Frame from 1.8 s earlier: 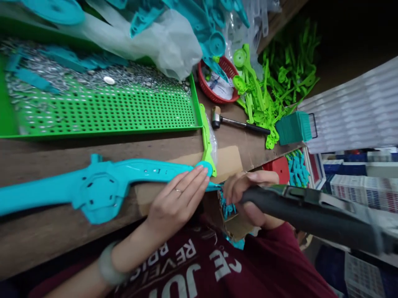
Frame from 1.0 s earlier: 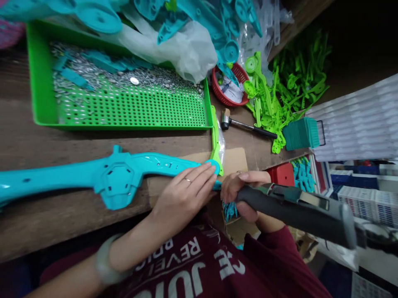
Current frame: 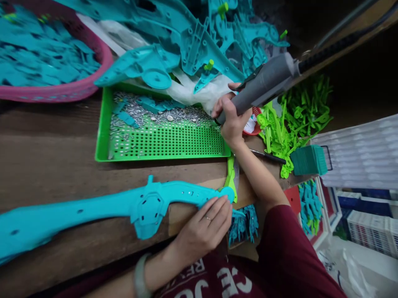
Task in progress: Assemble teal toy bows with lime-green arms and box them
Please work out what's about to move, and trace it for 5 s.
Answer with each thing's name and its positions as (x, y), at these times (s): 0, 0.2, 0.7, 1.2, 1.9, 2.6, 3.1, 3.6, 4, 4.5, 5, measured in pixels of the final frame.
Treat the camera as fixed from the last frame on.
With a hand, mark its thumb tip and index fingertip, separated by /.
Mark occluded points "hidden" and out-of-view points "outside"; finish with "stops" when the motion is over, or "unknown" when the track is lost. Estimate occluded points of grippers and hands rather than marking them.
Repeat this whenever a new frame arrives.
teal toy bow with lime-green arms: (149, 209) (148, 209) (150, 208) (153, 206) (153, 212) (147, 231) (157, 224) (142, 237) (123, 270) (120, 265) (152, 250)
grey electric screwdriver: (258, 88) (254, 86) (252, 85) (361, 269) (314, 249) (271, 105) stops
left hand: (226, 220)/(233, 208) (225, 218)/(232, 206) (223, 220)/(232, 208) (224, 220)/(234, 209) (219, 226)/(233, 218) (228, 235)/(223, 228) (227, 252)/(216, 245) (201, 254)/(198, 242) unknown
right hand: (218, 90)/(218, 85) (215, 93)/(214, 87) (223, 81)/(223, 77) (269, 239)/(279, 207) (254, 253)/(227, 219) (230, 224)/(226, 209) (232, 240)/(229, 221) (231, 255)/(231, 249) (218, 297)/(222, 271) outside/(217, 280) (249, 254)/(250, 230)

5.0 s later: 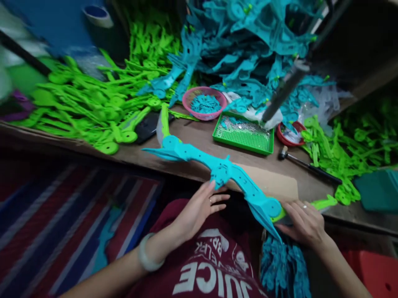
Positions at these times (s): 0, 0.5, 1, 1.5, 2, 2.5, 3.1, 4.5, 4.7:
teal toy bow with lime-green arms: (221, 171) (221, 173) (200, 172) (186, 175) (193, 175) (195, 176) (195, 173) (213, 177) (210, 176)
left hand: (214, 182)/(221, 185) (159, 168)/(177, 171) (164, 193)/(163, 190) (171, 203)/(166, 199) (179, 205)/(173, 203) (180, 200)/(171, 200) (168, 186)/(178, 185) (171, 182)/(184, 182) (171, 182)/(185, 184)
right hand: (276, 221)/(280, 205) (274, 194)/(272, 181) (167, 198)/(168, 168) (174, 202)/(165, 169) (175, 201)/(166, 169) (178, 200)/(167, 170) (177, 201)/(172, 172) (157, 172)/(175, 172) (152, 167)/(168, 169)

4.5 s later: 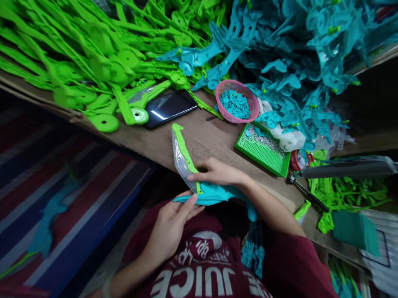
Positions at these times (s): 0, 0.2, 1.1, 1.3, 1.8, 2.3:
teal toy bow with lime-green arms: (244, 199) (242, 198) (261, 201) stops
grey electric screwdriver: (348, 169) (348, 169) (348, 169) (348, 169) (348, 169) (338, 124)
left hand: (199, 195)/(203, 192) (198, 195)/(203, 193) (201, 185)/(206, 190) (205, 185)/(206, 189) unknown
right hand: (181, 178)/(196, 179) (180, 173)/(190, 173) (235, 148)/(234, 147) (247, 146)/(253, 138) (242, 135)/(241, 135) (321, 138)/(315, 127)

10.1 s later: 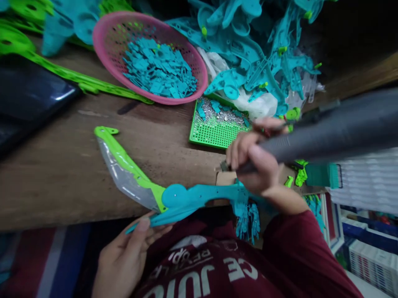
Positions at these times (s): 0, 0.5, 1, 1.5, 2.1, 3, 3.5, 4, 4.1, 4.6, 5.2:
teal toy bow with lime-green arms: (239, 196) (246, 201) (246, 203) (241, 193) (232, 192) (246, 193) (236, 189) (235, 199) (237, 194) (225, 192) (228, 192)
grey electric screwdriver: hidden hidden (326, 131) (323, 122) stops
small mallet with black grip: (286, 161) (286, 161) (286, 161) (286, 161) (278, 157) (292, 199) (304, 215) (248, 187) (247, 171) (161, 146) (170, 134)
left hand: (149, 218)/(158, 216) (154, 218)/(161, 213) (231, 225)/(219, 193) (250, 195)/(239, 179) (246, 198)/(248, 185) (244, 201)/(265, 192) (239, 199)/(251, 187) (236, 222)/(243, 211) (239, 219)/(241, 210) (235, 219)/(236, 213) (246, 190)/(243, 178)

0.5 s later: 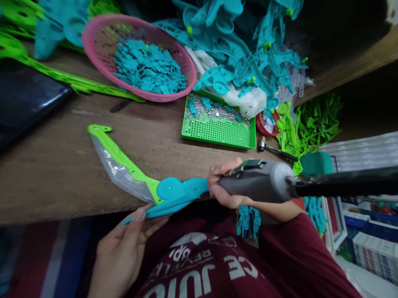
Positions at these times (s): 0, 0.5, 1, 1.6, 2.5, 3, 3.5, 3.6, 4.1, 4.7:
teal toy bow with lime-green arms: (239, 190) (239, 191) (236, 183) (226, 182) (239, 182) (230, 180) (229, 189) (231, 184) (219, 183) (222, 183)
grey electric screwdriver: hidden (310, 115) (305, 106) stops
small mallet with black grip: (277, 151) (277, 151) (277, 151) (273, 150) (288, 190) (299, 203) (243, 178) (240, 162) (154, 141) (163, 129)
left hand: (148, 207)/(157, 205) (224, 211)/(212, 182) (244, 185)/(234, 171) (240, 188)/(242, 176) (239, 192)/(258, 180) (234, 190)/(246, 179) (231, 211)/(238, 201) (234, 208)/(237, 201) (230, 208)/(231, 203) (240, 180)/(237, 169)

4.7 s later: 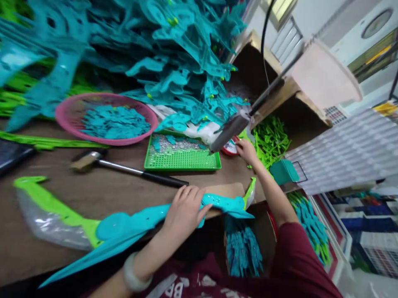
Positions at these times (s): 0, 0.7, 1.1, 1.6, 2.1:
left hand: (209, 201)/(205, 191) (220, 209)/(208, 193) (212, 207)/(208, 198) (212, 204)/(207, 197) (214, 205)/(207, 192)
right hand: (237, 146)/(235, 148) (236, 143)/(233, 145) (233, 194)/(229, 193) (228, 204)/(225, 207) (227, 206)/(223, 208)

